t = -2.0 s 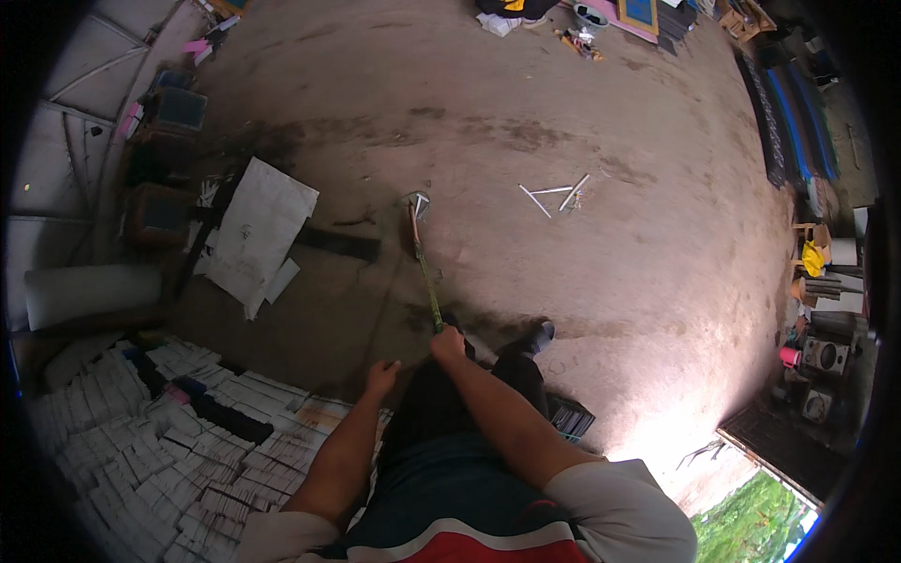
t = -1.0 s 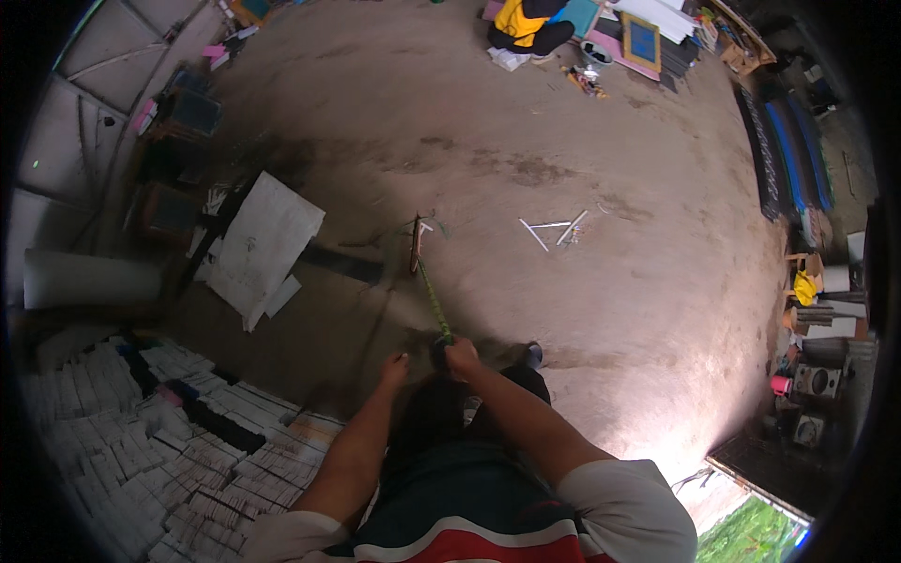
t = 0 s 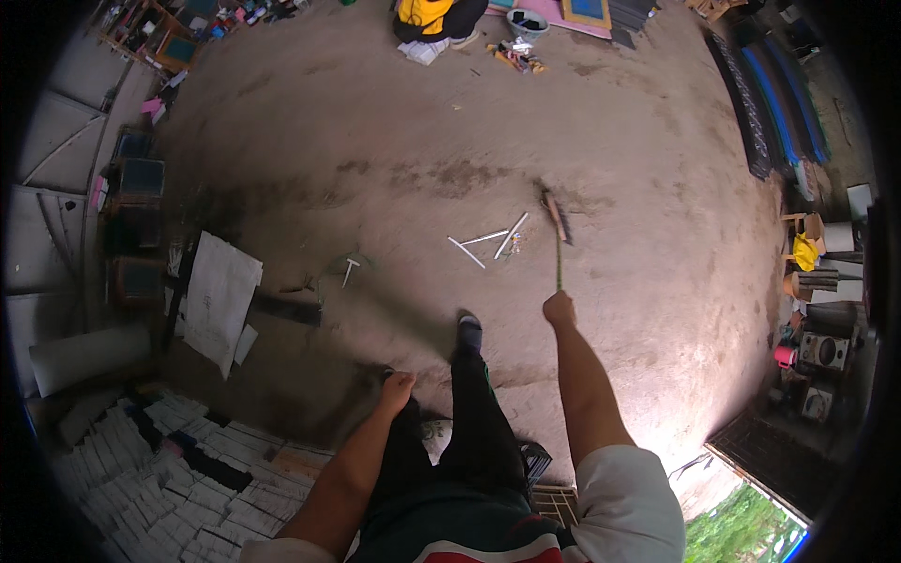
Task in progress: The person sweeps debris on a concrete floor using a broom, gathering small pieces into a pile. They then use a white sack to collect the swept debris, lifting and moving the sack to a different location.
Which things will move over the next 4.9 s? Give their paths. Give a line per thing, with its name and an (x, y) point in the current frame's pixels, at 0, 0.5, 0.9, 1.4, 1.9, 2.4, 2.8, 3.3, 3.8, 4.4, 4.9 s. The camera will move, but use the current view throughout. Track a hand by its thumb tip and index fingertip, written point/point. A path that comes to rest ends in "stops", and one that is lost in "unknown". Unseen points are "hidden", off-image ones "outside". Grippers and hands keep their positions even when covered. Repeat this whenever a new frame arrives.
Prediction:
broom with green handle: (559, 251) (566, 233) (496, 249) (525, 283) (419, 283) (453, 257) (401, 268) (409, 285) (339, 292) (488, 306) (442, 291)
bunch of thin white scraps: (490, 241) (490, 241) (490, 241) (482, 248) (390, 249) (385, 248) (385, 248) (385, 248) (299, 272) (306, 265) (306, 265)
left hand: (414, 378)/(411, 377) (417, 372)/(415, 372) (417, 380)/(414, 380) (385, 387)/(383, 387) (379, 394)/(379, 394) (366, 399)/(366, 398) (365, 398)/(366, 398) (355, 401)/(355, 399) (351, 409)/(352, 408) (352, 414)/(353, 413) (366, 396)/(366, 395)
right hand: (555, 301)/(557, 300) (569, 297)/(573, 289) (530, 322)/(532, 309) (522, 342)/(526, 340) (455, 370)/(457, 358) (462, 316)/(467, 312) (442, 351)/(446, 334) (416, 351)/(424, 347) (377, 359)/(380, 348) (482, 361)/(489, 356) (449, 378)/(457, 364)

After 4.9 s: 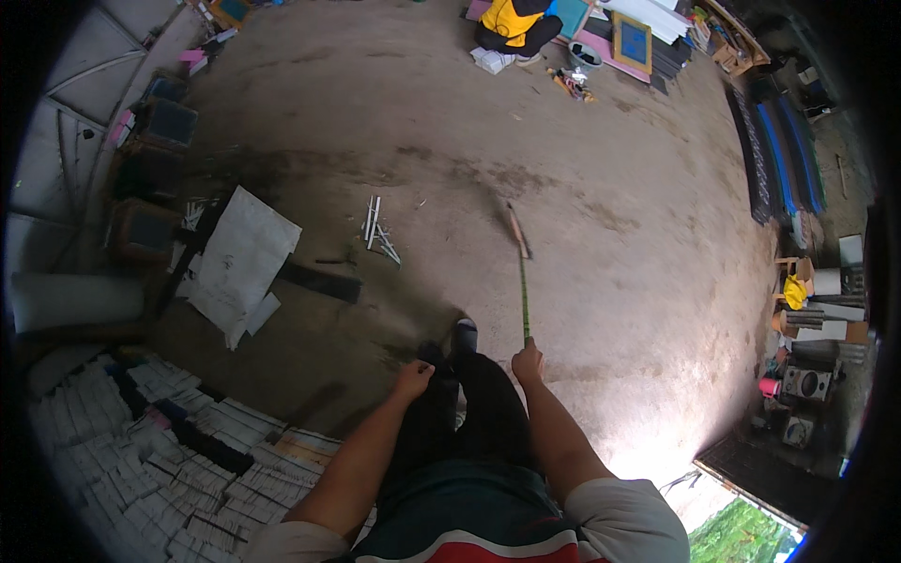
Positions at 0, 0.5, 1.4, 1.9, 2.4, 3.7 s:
broom with green handle: (522, 270) (420, 261) (338, 256) (422, 224) (362, 204) (340, 273)
bunch of thin white scraps: (377, 229) (377, 229) (330, 230) (318, 226) (318, 226) (304, 247)
left hand: (432, 368)/(427, 368) (414, 370)/(408, 371) (329, 368)/(329, 368) (325, 371)/(325, 373) (317, 363)/(317, 366) (308, 368)/(309, 369)
right hand: (521, 352)/(526, 341) (428, 330)/(434, 326) (350, 322)/(359, 317) (418, 285)/(425, 283) (382, 268)/(388, 262) (339, 344)/(348, 342)

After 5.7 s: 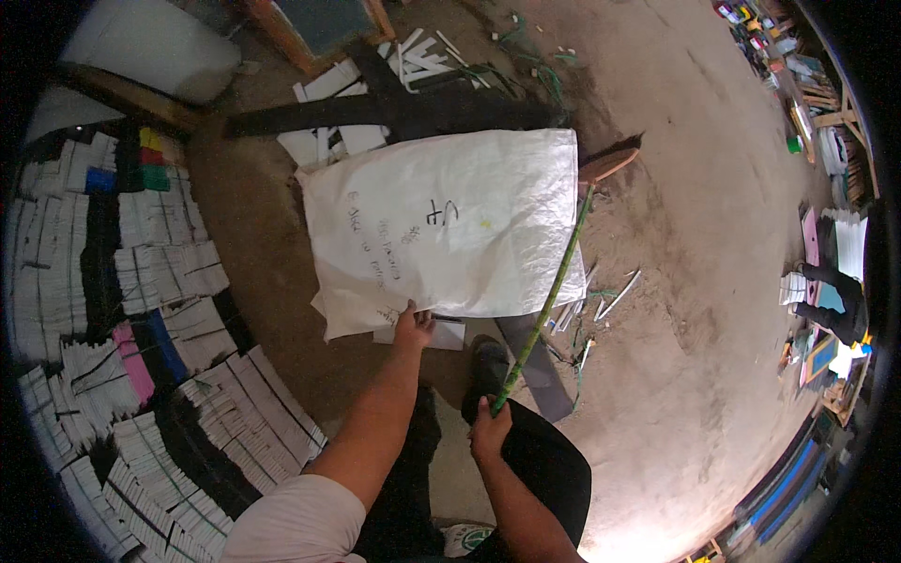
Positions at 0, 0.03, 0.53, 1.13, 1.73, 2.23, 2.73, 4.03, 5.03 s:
broom with green handle: (563, 267) (562, 265) (617, 222) (458, 154) (102, 215) (512, 362) (624, 490) (550, 497) (583, 525)
white woven sack: (443, 229) (440, 225) (392, 289) (247, 397) (208, 492) (220, 492) outside (317, 525) (389, 527)
long black strip: (535, 366) (535, 366) (535, 366) (535, 366) (535, 366) (535, 366) (535, 366) (510, 340) (526, 421)
left hand: (407, 296)/(419, 299) (405, 293)/(417, 295) (363, 370)/(378, 360) (275, 448)/(268, 437) (268, 510)/(248, 452) (234, 460)/(228, 433) (262, 541)/(257, 515) (258, 487)/(266, 462) (310, 491)/(336, 470)
right hand: (485, 395)/(490, 394) (487, 394)/(492, 393) (512, 385)/(507, 390) (378, 458)/(392, 437) (248, 489)/(265, 463) (508, 546)/(541, 521) (558, 536)/(561, 531) (477, 525)/(475, 525) outside/(497, 562)

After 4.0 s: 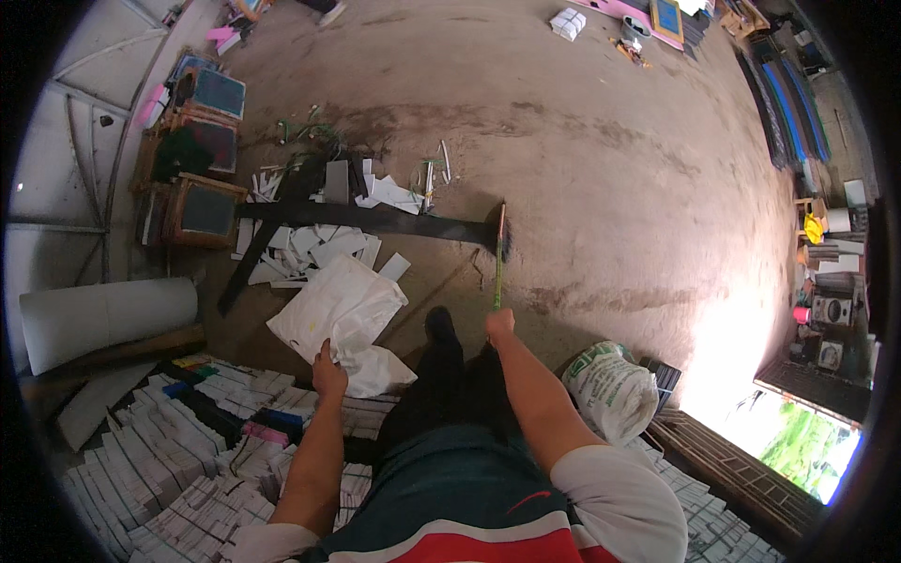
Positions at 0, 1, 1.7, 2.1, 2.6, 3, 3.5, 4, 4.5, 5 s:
broom with green handle: (500, 258) (520, 243) (445, 246) (527, 245) (494, 207) (546, 169) (435, 158) (511, 111) (438, 119) (468, 82)
white woven sack: (341, 318) (363, 293) (361, 286) (360, 291) (358, 301) (360, 270) (363, 267) (366, 250) (374, 207) (388, 187)
long black strip: (380, 221) (373, 220) (370, 217) (372, 216) (372, 210) (296, 210) stops
bunch of thin white scraps: (436, 175) (436, 175) (436, 175) (436, 175) (436, 175) (436, 175) (415, 170) (407, 156) stops
left hand: (336, 365)/(326, 340) (352, 338)/(349, 311) (354, 332)/(348, 305) (353, 342)/(346, 316) (367, 351)/(352, 326) (387, 337)/(369, 311) (383, 328)/(368, 304) (381, 311)/(366, 285) (401, 258)/(382, 238) (404, 236)/(389, 219)
right hand: (491, 315)/(494, 318) (518, 326)/(527, 320) (463, 319)/(462, 318) (506, 302)/(509, 305) (517, 275)/(521, 274) (555, 221)/(557, 223) (492, 196)/(491, 197) (534, 154)/(536, 156) (498, 145)/(498, 147) (492, 113)/(497, 119)

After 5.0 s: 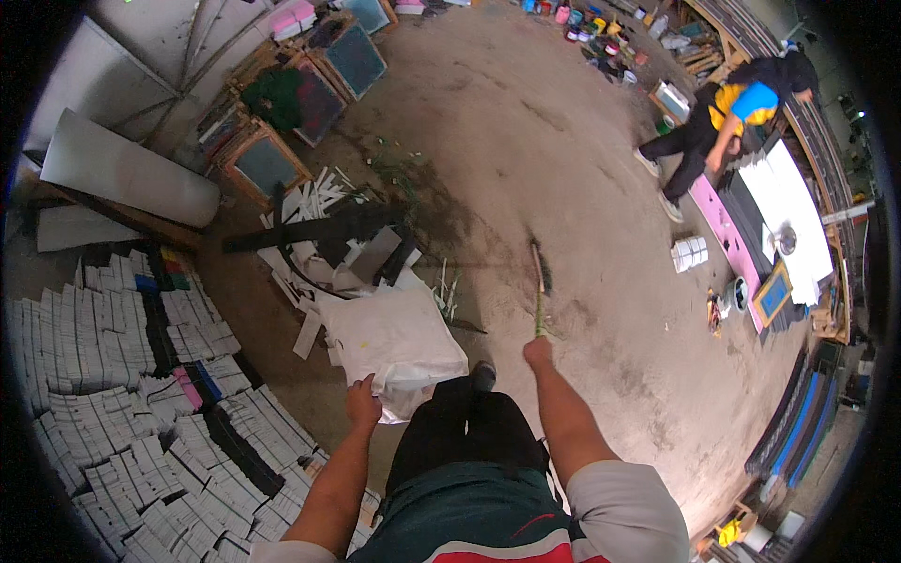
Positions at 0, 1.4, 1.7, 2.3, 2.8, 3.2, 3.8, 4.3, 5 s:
broom with green handle: (541, 293) (467, 205) (514, 168) (494, 198) (524, 141) (453, 152) (413, 106) (383, 147) (388, 160)
white woven sack: (393, 345) (434, 280) (454, 282) (480, 291) (489, 280) (477, 244) (446, 204) (452, 200) (449, 257)
left hand: (373, 396)/(371, 374) (434, 335)/(430, 315) (455, 335)/(448, 315) (499, 348)/(488, 329) (516, 329)/(500, 313) (499, 284)/(483, 271) (476, 242)/(463, 232) (484, 238)/(471, 226) (488, 300)/(469, 288)
right hand: (530, 341)/(531, 347) (508, 256)/(509, 256) (556, 227)/(557, 222) (534, 236)/(535, 238) (551, 183)/(552, 184) (479, 197)/(481, 197) (460, 125)/(460, 124) (440, 149)/(440, 153) (451, 176)/(450, 175)

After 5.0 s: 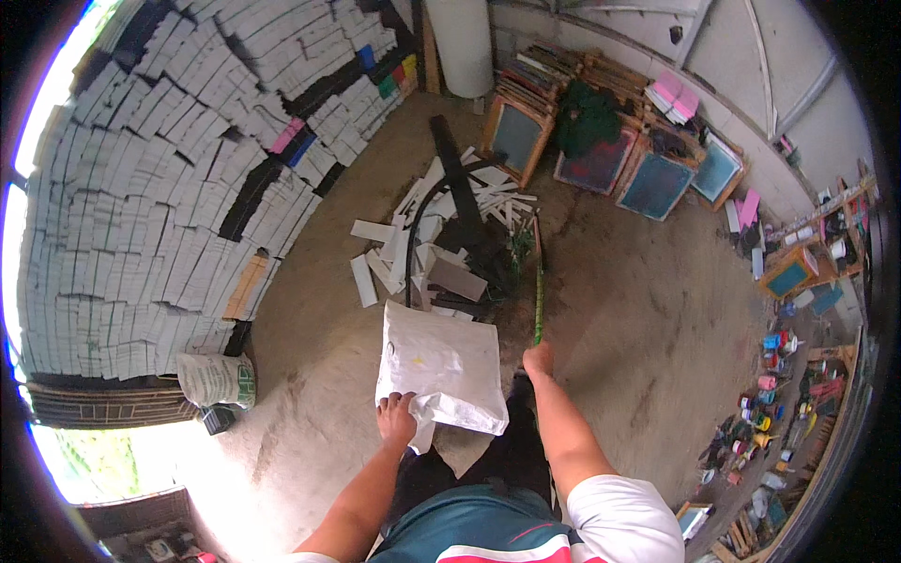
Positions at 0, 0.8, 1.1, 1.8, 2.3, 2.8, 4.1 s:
broom with green handle: (539, 279) (399, 276) (400, 253) (385, 158) (414, 134) (446, 85) (456, 64)
white woven sack: (441, 370) (256, 344) (256, 305) (266, 183) (307, 99) (369, 30) outside
left hand: (405, 412)/(413, 394) (245, 364)/(238, 347) (246, 307)/(243, 292) (266, 163)/(266, 171) (318, 71)/(320, 73) outside/(382, 5) outside
right hand: (534, 349)/(537, 346) (400, 341)/(402, 344) (396, 321)/(402, 320) (363, 228)/(376, 227) (376, 203)/(391, 202) (412, 138)/(423, 138) (422, 101)/(431, 108)

